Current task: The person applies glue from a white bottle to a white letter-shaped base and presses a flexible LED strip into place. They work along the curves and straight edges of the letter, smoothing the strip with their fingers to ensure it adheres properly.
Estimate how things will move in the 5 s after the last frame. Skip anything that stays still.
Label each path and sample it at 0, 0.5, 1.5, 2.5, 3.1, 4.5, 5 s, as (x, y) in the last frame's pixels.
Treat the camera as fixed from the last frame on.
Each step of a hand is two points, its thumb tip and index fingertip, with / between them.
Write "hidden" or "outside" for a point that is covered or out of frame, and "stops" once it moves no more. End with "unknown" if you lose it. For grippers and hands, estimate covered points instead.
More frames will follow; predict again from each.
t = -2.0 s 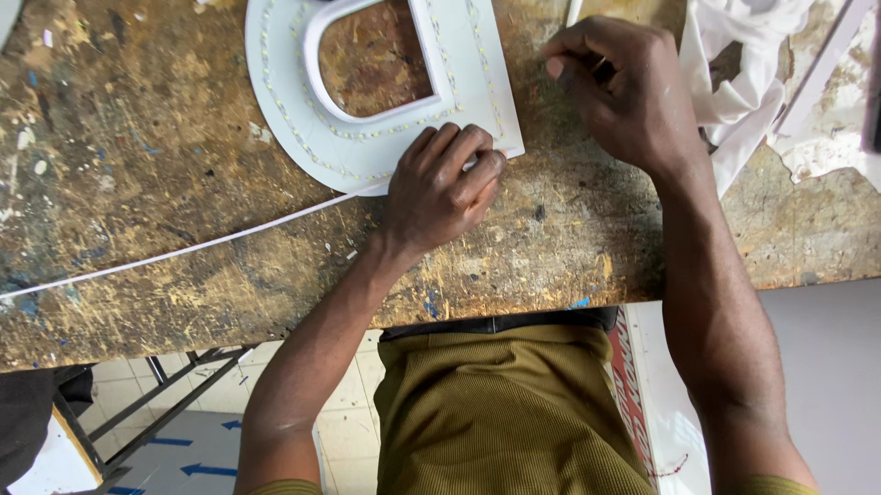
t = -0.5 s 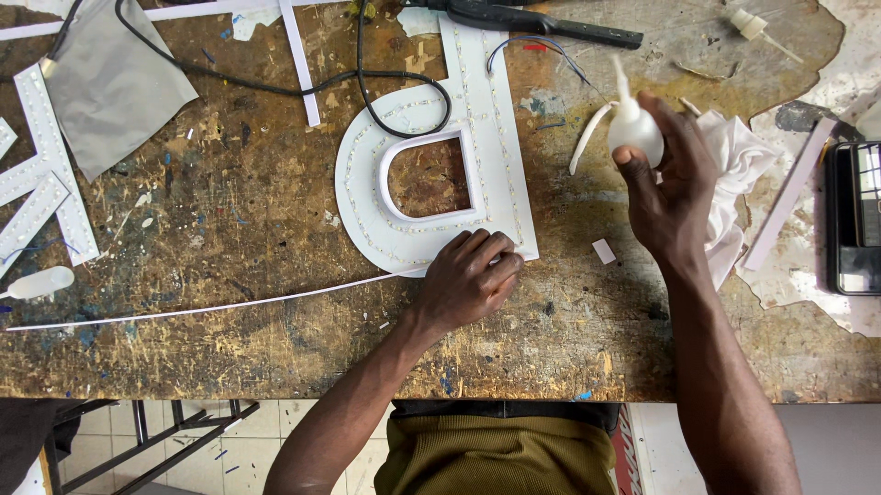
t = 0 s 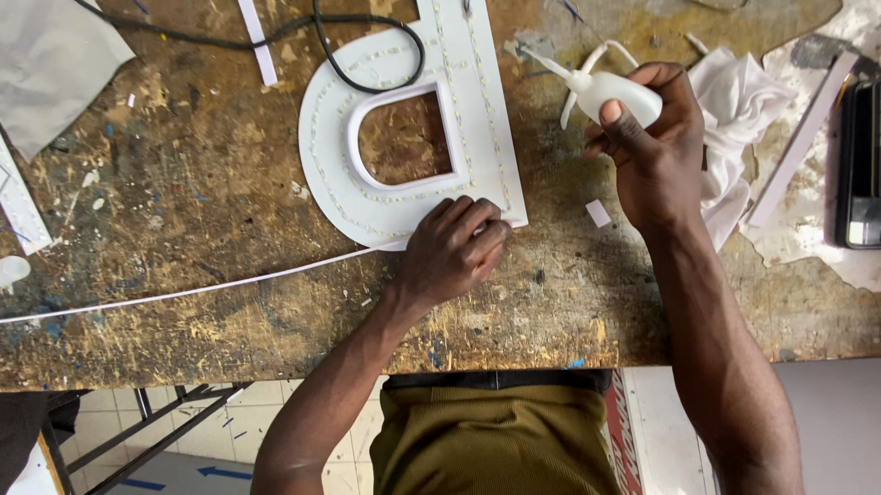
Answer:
white glue bottle: (615, 98) (606, 122) (580, 145) (569, 150) (619, 96) (582, 114) (579, 115)
long white flexible strip: (255, 279) (263, 275) (333, 203) (331, 206) (323, 211) (260, 277) (251, 279)
left hand: (499, 233)/(499, 229) (501, 229)/(496, 232) (509, 210)/(502, 217) (508, 216)/(501, 222) (507, 213)/(500, 219) (501, 224)/(496, 232) (499, 226)/(494, 240)
right hand: (605, 106)/(632, 82) (608, 108)/(608, 126) (565, 155)/(574, 143) (557, 160)/(564, 151) (626, 108)/(645, 91) (564, 132)/(589, 99) (563, 130)/(581, 99)

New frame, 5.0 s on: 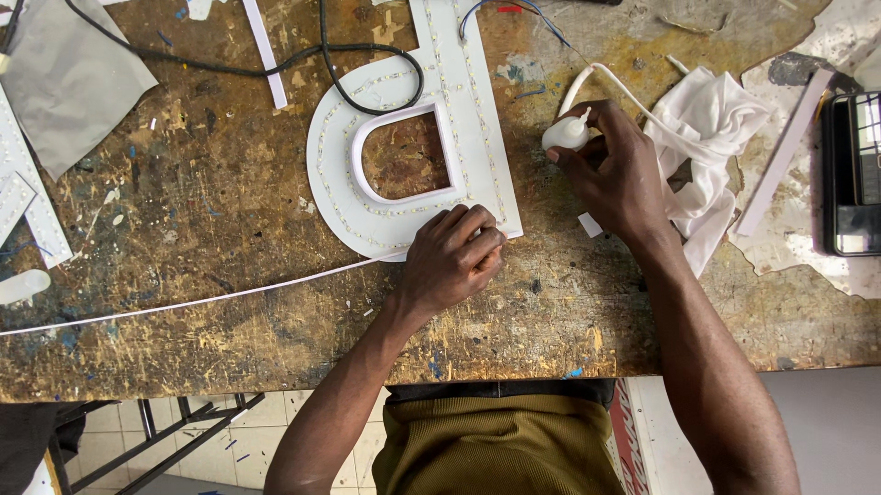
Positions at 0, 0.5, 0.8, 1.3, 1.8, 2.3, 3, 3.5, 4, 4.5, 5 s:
long white flexible strip: (255, 290) (264, 284) (270, 278) (270, 278) (284, 280) (276, 288) (265, 291) (259, 292) (256, 298) (257, 297) (268, 293)
left hand: (493, 240)/(489, 253) (491, 238)/(486, 254) (492, 238)/(485, 254) (490, 240)/(492, 246) (486, 241)/(492, 250) (474, 247)/(488, 246) (444, 258)/(452, 256) (411, 261)/(418, 254) (413, 258)/(415, 259) (420, 252)/(409, 267) (418, 251)/(408, 267)
right hand: (553, 147)/(568, 119) (553, 145)/(569, 120) (556, 150)/(573, 120) (639, 120)/(680, 109) (515, 232)/(507, 229) (512, 229)/(511, 234) (511, 231)/(513, 237) (516, 235)/(517, 235) (512, 234)/(512, 238) (511, 234)/(513, 238) (585, 152)/(621, 94)

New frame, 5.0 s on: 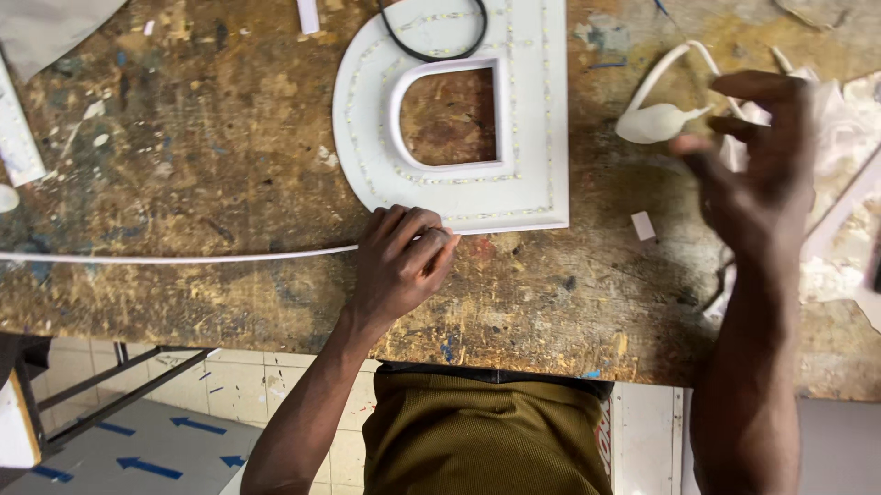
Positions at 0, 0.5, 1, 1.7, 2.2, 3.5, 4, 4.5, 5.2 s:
white glue bottle: (651, 124) (607, 151) (551, 171) (537, 176) (560, 173) (674, 102) (682, 112) (683, 120) (683, 120)
long white flexible strip: (282, 256) (288, 247) (308, 227) (311, 220) (317, 217) (302, 234) (288, 254) stops
left hand: (453, 229)/(440, 245) (441, 233)/(444, 238) (446, 228)/(444, 230) (443, 224)/(440, 233) (445, 222)/(441, 232) (444, 229)/(441, 239) (439, 232)/(440, 243) stops
right hand: (677, 150)/(728, 86) (585, 186)/(624, 115) (532, 174)/(547, 173) (515, 186)/(530, 177) (532, 183)/(557, 173) (650, 129)/(696, 82) (657, 129)/(701, 91) (694, 151)/(753, 111) (519, 227)/(516, 228)

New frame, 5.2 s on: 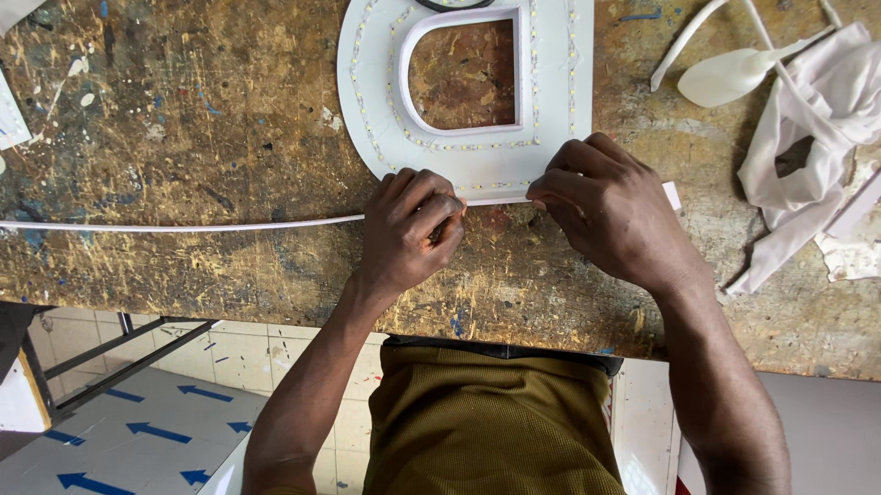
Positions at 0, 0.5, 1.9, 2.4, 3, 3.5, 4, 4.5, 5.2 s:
small white plastic offcut: (672, 195) (672, 195) (672, 195) (672, 195) (672, 195) (672, 195) (672, 195) (655, 210) (480, 207)
left hand: (447, 201)/(452, 215) (450, 200)/(451, 213) (469, 204)/(459, 215) (463, 203)/(461, 213) (455, 202)/(460, 213) (460, 205)/(461, 220) (463, 206)/(461, 221) (454, 203)/(464, 218) (464, 209)/(464, 212)
right hand: (539, 196)/(536, 196) (537, 195)/(535, 194) (536, 198)/(534, 198) (509, 165)/(514, 158) (514, 199)/(510, 195) (509, 200)/(510, 197) (626, 189)/(620, 180) (654, 213)/(653, 206) (488, 217)/(478, 223)

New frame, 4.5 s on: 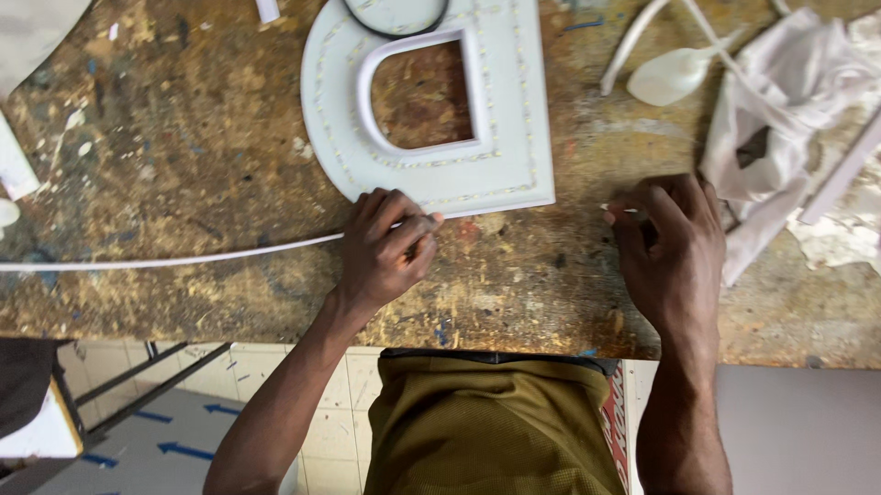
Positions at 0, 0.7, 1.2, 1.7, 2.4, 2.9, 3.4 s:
long white flexible strip: (268, 249) (259, 249) (271, 247) (277, 245) (284, 243) stops
small white plastic offcut: (618, 209) (448, 219) (453, 218) (450, 218) (512, 212) hidden hidden
right hand: (618, 212)/(615, 205) (457, 228)/(448, 234) (462, 224)/(460, 239) (465, 217)/(462, 232) (520, 213)/(520, 233) (495, 215)/(498, 236) (554, 207)/(547, 228)

